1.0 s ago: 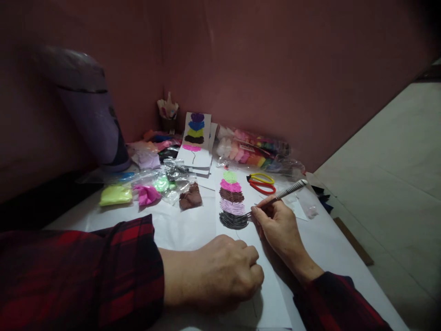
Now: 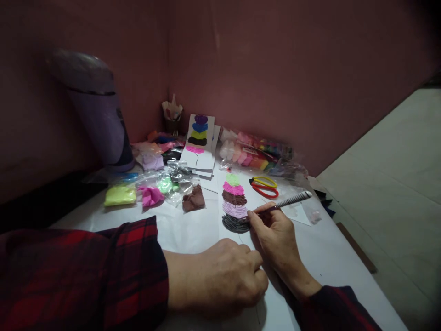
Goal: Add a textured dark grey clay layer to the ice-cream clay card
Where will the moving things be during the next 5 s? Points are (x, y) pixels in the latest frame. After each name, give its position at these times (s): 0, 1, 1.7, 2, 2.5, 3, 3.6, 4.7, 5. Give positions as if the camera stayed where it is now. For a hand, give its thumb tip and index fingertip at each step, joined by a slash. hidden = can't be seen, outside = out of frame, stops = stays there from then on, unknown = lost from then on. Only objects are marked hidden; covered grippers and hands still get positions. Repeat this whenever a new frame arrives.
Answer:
metal fork with striped handle: (278, 205) (280, 203) (287, 210) (282, 213) (278, 213) (281, 213) (288, 212) (285, 209) (289, 211)
right hand: (249, 209)/(253, 215) (257, 208)/(261, 213) (255, 212)/(264, 219) (249, 216)/(255, 223) (248, 218)/(253, 225) (254, 217)/(259, 224) (264, 215)/(268, 221) (259, 214)/(265, 219) (264, 213)/(270, 218)

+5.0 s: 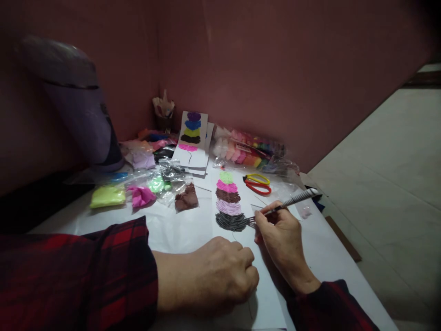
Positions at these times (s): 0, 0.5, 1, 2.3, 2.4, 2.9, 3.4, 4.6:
right hand: (256, 210)/(262, 215) (254, 211)/(262, 218) (243, 216)/(250, 223) (245, 216)/(250, 223) (246, 217)/(250, 224) (251, 216)/(255, 223) (258, 212)/(262, 220) (249, 216)/(255, 224)

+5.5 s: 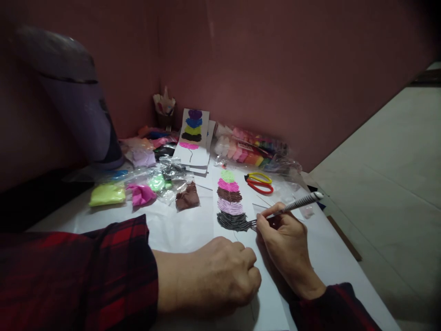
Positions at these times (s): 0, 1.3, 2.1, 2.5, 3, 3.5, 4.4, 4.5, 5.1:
right hand: (260, 213)/(264, 221) (260, 210)/(264, 216) (257, 209)/(260, 215) (259, 213)/(265, 220) (262, 212)/(265, 219) (260, 207)/(265, 215) (251, 208)/(255, 214) (252, 208)/(256, 215) (246, 215)/(250, 222)

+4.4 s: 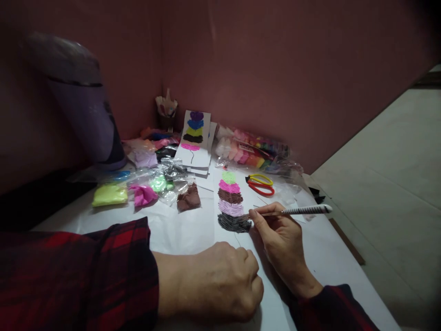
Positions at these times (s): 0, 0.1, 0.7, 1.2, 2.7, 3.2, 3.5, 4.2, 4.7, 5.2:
metal fork with striped handle: (287, 212) (288, 213) (280, 213) (280, 213) (315, 229) (318, 211) (313, 210) (306, 212) stops
left hand: (244, 285)/(244, 286) (245, 287)/(244, 287) (244, 285)/(242, 288) (244, 286)/(242, 288) (255, 221)/(243, 236) (235, 200)/(227, 218) (228, 192)/(224, 209) (236, 218)/(245, 226) (239, 218)/(249, 227) (236, 222)/(244, 231)
right hand: (252, 210)/(255, 216) (253, 210)/(256, 216) (247, 217)/(251, 224) (253, 216)/(255, 226) (266, 219)/(272, 227) (289, 197)/(291, 204) (277, 200)/(281, 207) (271, 204)/(273, 211) stops

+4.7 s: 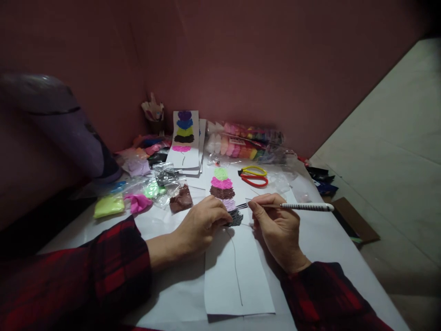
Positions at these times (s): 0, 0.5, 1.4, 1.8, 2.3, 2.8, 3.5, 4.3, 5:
metal fork with striped handle: (283, 206) (283, 206) (277, 207) (265, 207) (260, 208) (260, 207) (270, 227) (197, 198) (203, 200)
left hand: (223, 216)/(232, 224) (222, 219)/(230, 227) (216, 215)/(226, 221) (213, 219)/(227, 223) (214, 218)/(226, 226) (215, 218)/(226, 224) (233, 229)/(234, 229) (216, 209)/(217, 218) (220, 215)/(222, 219)
right hand: (251, 202)/(254, 207) (250, 203)/(253, 207) (247, 205)/(251, 211) (237, 212)/(244, 219) (235, 213)/(241, 220) (234, 212)/(241, 220) (234, 227)/(234, 231) (234, 210)/(237, 221) (234, 210)/(238, 221)

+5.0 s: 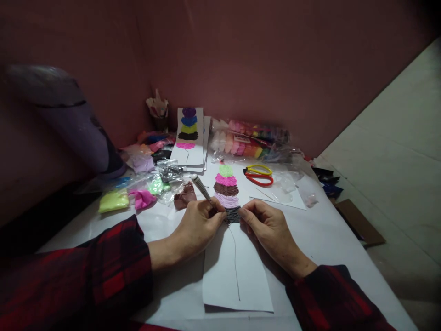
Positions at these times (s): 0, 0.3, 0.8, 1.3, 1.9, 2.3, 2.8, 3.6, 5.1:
metal fork with striped handle: (208, 198) (209, 198) (209, 197) (207, 196) (209, 197) (209, 196) (203, 194) (205, 196) (273, 206)
left hand: (226, 212)/(228, 217) (225, 212)/(227, 217) (219, 212)/(222, 217) (222, 211)/(224, 214) (219, 212)/(224, 215) (214, 214)/(220, 214) (209, 211)/(215, 211) (209, 211)/(216, 211) (249, 291)/(238, 268)
right hand: (240, 208)/(244, 220) (240, 208)/(243, 219) (240, 209)/(244, 220) (240, 209)/(243, 219) (239, 208)/(243, 219) (239, 209)/(243, 220) (240, 209)/(244, 220) (240, 209)/(244, 220) (248, 213)/(251, 216)

